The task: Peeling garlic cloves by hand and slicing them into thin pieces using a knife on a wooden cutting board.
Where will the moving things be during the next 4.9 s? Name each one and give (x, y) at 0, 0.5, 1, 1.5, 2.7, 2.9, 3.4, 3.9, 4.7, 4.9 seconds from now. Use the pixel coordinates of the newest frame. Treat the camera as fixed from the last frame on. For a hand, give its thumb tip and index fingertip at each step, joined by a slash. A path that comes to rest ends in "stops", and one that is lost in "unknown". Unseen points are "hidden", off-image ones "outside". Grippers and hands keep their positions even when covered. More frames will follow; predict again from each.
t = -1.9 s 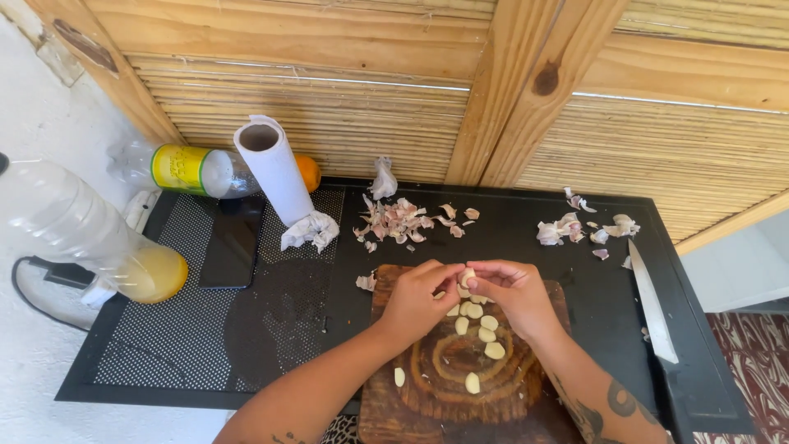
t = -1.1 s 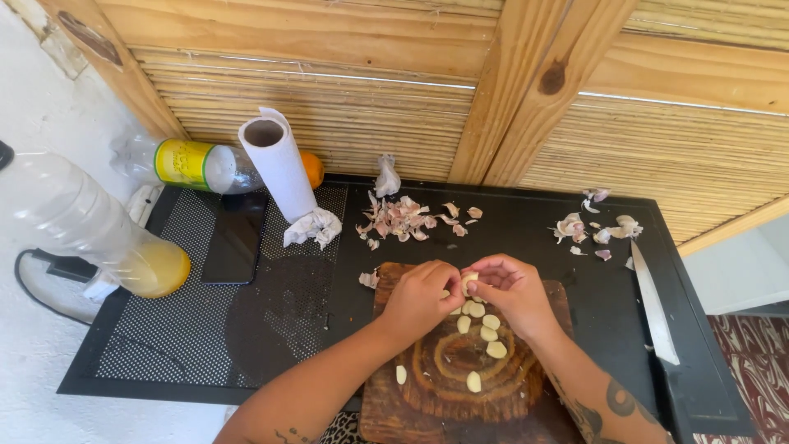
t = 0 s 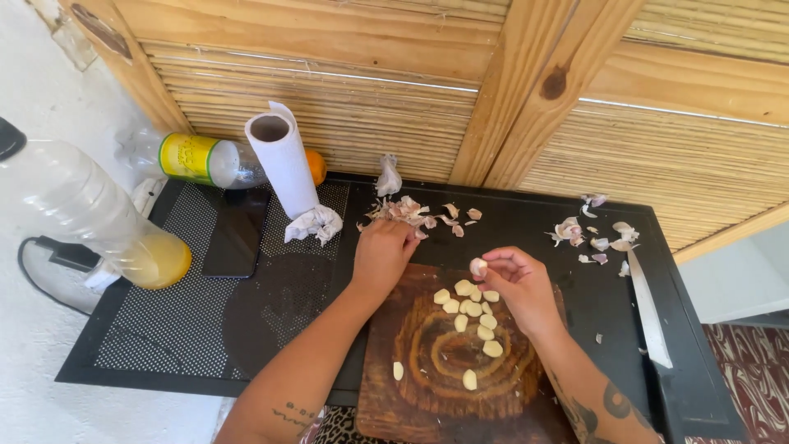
garlic clove: (478, 266) (472, 270) (468, 273) (469, 273) (475, 263) (474, 263) (473, 264) (474, 263) (474, 269) (468, 279)
left hand: (414, 241)/(407, 242) (465, 280)/(465, 265) (465, 281)/(456, 279) (463, 277)/(456, 275) (406, 234)/(407, 236) (408, 236)/(411, 235) (403, 232)/(411, 230) (403, 228)/(409, 226) (458, 272)/(460, 256) (465, 288)/(462, 282)
right hand: (479, 271)/(483, 256) (474, 272)/(476, 261) (472, 276)/(471, 265) (475, 276)/(473, 265) (483, 267)/(480, 249) (482, 267)/(479, 250) (481, 267)/(477, 249) (480, 269)/(476, 253) (479, 273)/(468, 257) (469, 282)/(458, 266)

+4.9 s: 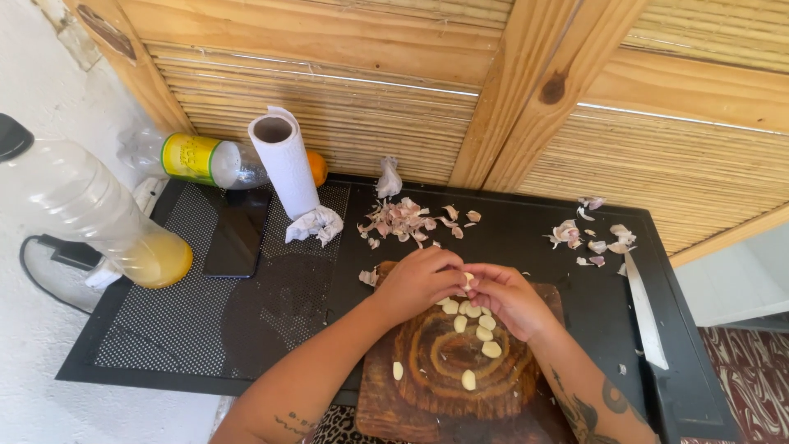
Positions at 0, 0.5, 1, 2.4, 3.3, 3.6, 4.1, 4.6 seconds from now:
left hand: (465, 289)/(462, 282) (469, 291)/(455, 287) (469, 292)/(464, 289) (459, 284)/(463, 277) (425, 250)/(435, 246) (401, 236)/(407, 233) (392, 230)/(399, 217) (393, 228)/(400, 220)
right hand: (469, 283)/(459, 267) (471, 285)/(459, 273) (470, 282)/(461, 276) (466, 282)/(464, 265) (469, 282)/(467, 266) (476, 275)/(478, 259) (470, 283)/(469, 269) (468, 285)/(467, 271)

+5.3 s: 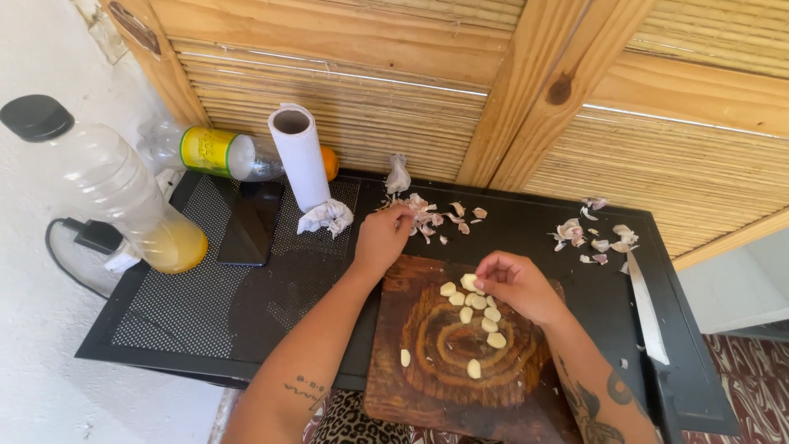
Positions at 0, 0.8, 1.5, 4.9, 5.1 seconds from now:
black-handled kitchen knife: (653, 337) (653, 337) (669, 364) (494, 426) (493, 429)
narrow peeled garlic clove: (404, 358) (404, 358) (436, 345) (441, 353) (441, 353)
left hand: (405, 220)/(414, 221) (461, 279)/(448, 281) (442, 347)/(448, 347) (444, 353)/(437, 355) (443, 353)/(435, 354)
right hand: (476, 285)/(476, 272) (593, 327)/(607, 343) (678, 427)/(692, 422) outside outside

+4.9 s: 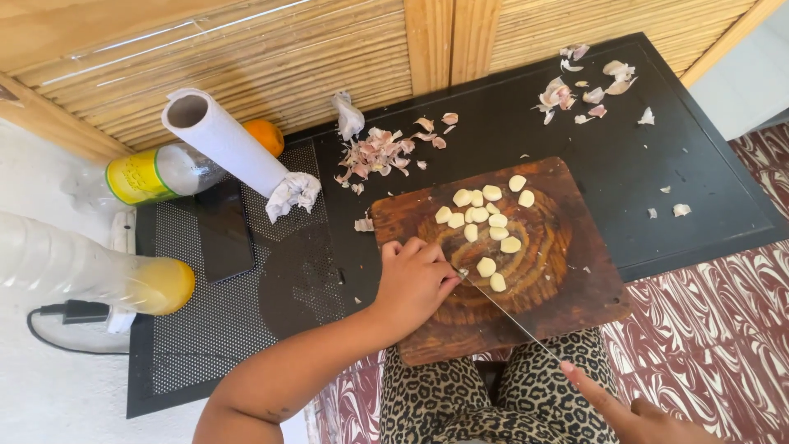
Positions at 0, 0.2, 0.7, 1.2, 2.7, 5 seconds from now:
black-handled kitchen knife: (526, 331) (530, 329) (524, 329) (519, 333) (519, 315) (581, 323)
left hand: (457, 279)/(451, 283) (456, 279)/(449, 283) (450, 276)/(447, 285) (450, 278)/(439, 285) (448, 269)/(439, 273) (495, 291)/(506, 254)
right hand: (616, 430)/(562, 388) outside/(566, 392) outside/(566, 372) outside/(563, 371) outside/(559, 339) outside/(781, 379)

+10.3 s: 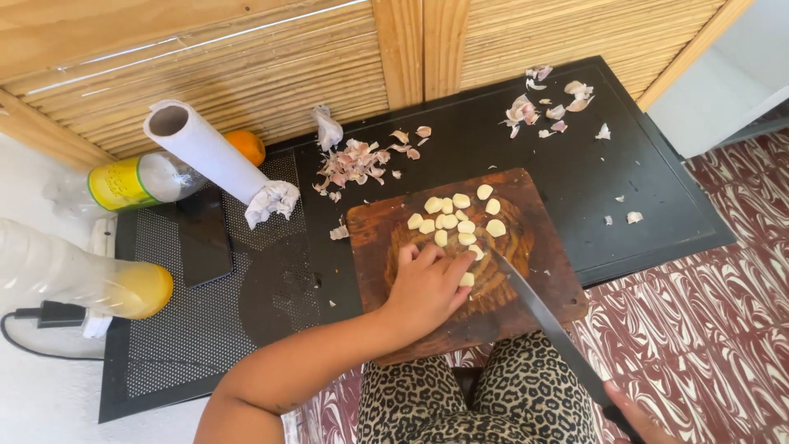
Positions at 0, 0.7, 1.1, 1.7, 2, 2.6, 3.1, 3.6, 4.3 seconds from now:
black-handled kitchen knife: hidden (533, 326) (532, 322) (523, 320) (526, 324) (522, 322) (519, 313) (516, 320) (519, 323)
left hand: (466, 287)/(471, 256) (466, 288)/(463, 261) (468, 287)/(466, 282) (468, 289)/(461, 276) (466, 290)/(460, 277) (463, 290)/(458, 279) (462, 293)/(457, 278) (464, 291)/(456, 274) (462, 293)/(453, 268)

